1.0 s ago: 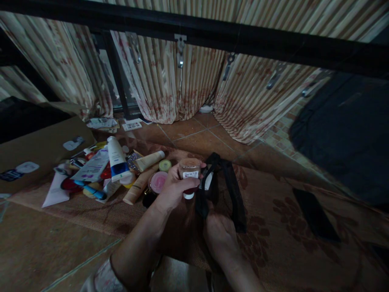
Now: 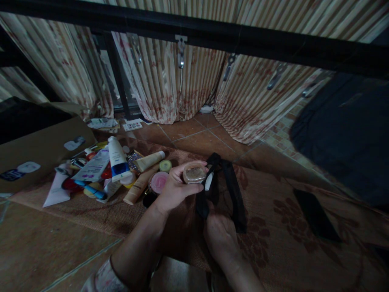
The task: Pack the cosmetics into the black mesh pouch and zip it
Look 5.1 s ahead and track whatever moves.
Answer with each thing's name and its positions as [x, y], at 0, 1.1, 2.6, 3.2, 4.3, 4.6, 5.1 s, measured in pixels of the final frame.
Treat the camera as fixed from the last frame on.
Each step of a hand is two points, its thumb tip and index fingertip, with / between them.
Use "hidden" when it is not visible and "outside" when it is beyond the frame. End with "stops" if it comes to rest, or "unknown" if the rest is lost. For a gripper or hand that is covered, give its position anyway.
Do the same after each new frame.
small clear bottle of red liquid with white cap: [194, 176] [190, 161] [200, 167] stops
left hand: [207, 189]/[205, 168] [196, 171]/[194, 154] [203, 180]/[197, 157] stops

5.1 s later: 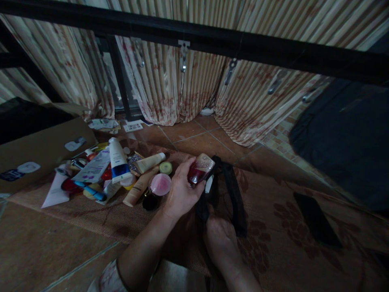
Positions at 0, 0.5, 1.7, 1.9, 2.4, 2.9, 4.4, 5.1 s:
left hand: [202, 182]/[197, 159] [202, 182]/[197, 159] [205, 181]/[198, 159] [204, 182]/[199, 159] [205, 182]/[201, 160] [206, 184]/[202, 160] [204, 176]/[197, 160] [200, 174]/[193, 159]

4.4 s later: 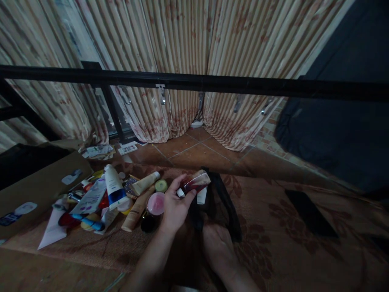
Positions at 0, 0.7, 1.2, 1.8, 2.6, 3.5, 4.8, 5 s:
small clear bottle of red liquid with white cap: [195, 182] [194, 184] [186, 192] [170, 185] [185, 185] stops
left hand: [195, 190]/[187, 175] [191, 188]/[184, 175] [182, 183]/[179, 175] [166, 178]/[169, 178] [187, 203]/[179, 167] [188, 206]/[185, 171] stops

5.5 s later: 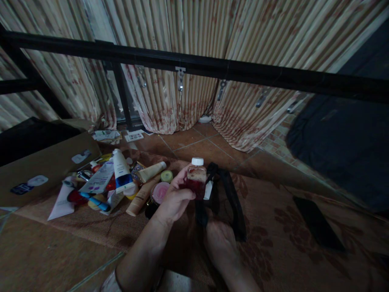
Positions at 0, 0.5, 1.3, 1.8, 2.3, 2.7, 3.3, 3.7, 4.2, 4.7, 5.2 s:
small clear bottle of red liquid with white cap: [196, 180] [196, 180] [194, 179] [193, 178] [193, 178] [193, 178] [193, 178] [194, 178] [189, 174] [193, 174] [196, 179]
left hand: [197, 197]/[198, 164] [195, 196]/[197, 164] [192, 192]/[195, 164] [190, 189]/[196, 167] [190, 189]/[195, 167] [190, 189]/[195, 167] [190, 189]/[195, 167] [189, 189]/[195, 166] [181, 176]/[192, 165] [184, 176]/[192, 164] [194, 180]/[195, 167]

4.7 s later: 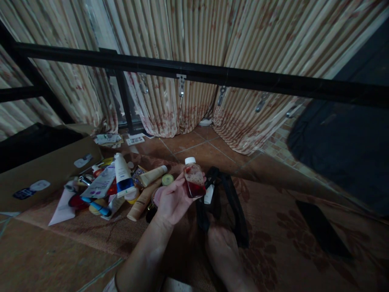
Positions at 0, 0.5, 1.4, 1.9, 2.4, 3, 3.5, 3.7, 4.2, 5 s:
small clear bottle of red liquid with white cap: [194, 178] [197, 183] [195, 187] [192, 178] [184, 175] [184, 174] [187, 172] [188, 173] [193, 173] [201, 175]
left hand: [186, 180]/[193, 168] [196, 184]/[196, 171] [187, 177]/[189, 177] [181, 173]/[184, 173] [174, 170]/[184, 170] [176, 178]/[184, 171] [179, 176]/[186, 170] [180, 176]/[187, 170] [181, 176]/[191, 174] [191, 179]/[201, 176]

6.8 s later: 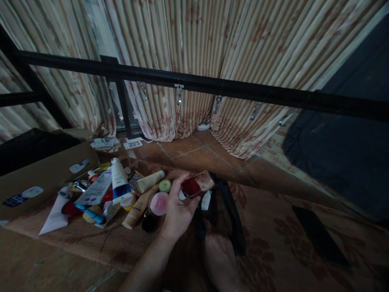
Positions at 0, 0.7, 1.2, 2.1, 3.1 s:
small clear bottle of red liquid with white cap: [198, 185] [203, 188] [197, 184] [188, 182] [190, 182]
left hand: [201, 198]/[190, 176] [197, 197]/[195, 176] [198, 196]/[189, 174] [182, 181]/[187, 183] [185, 183]/[192, 182]

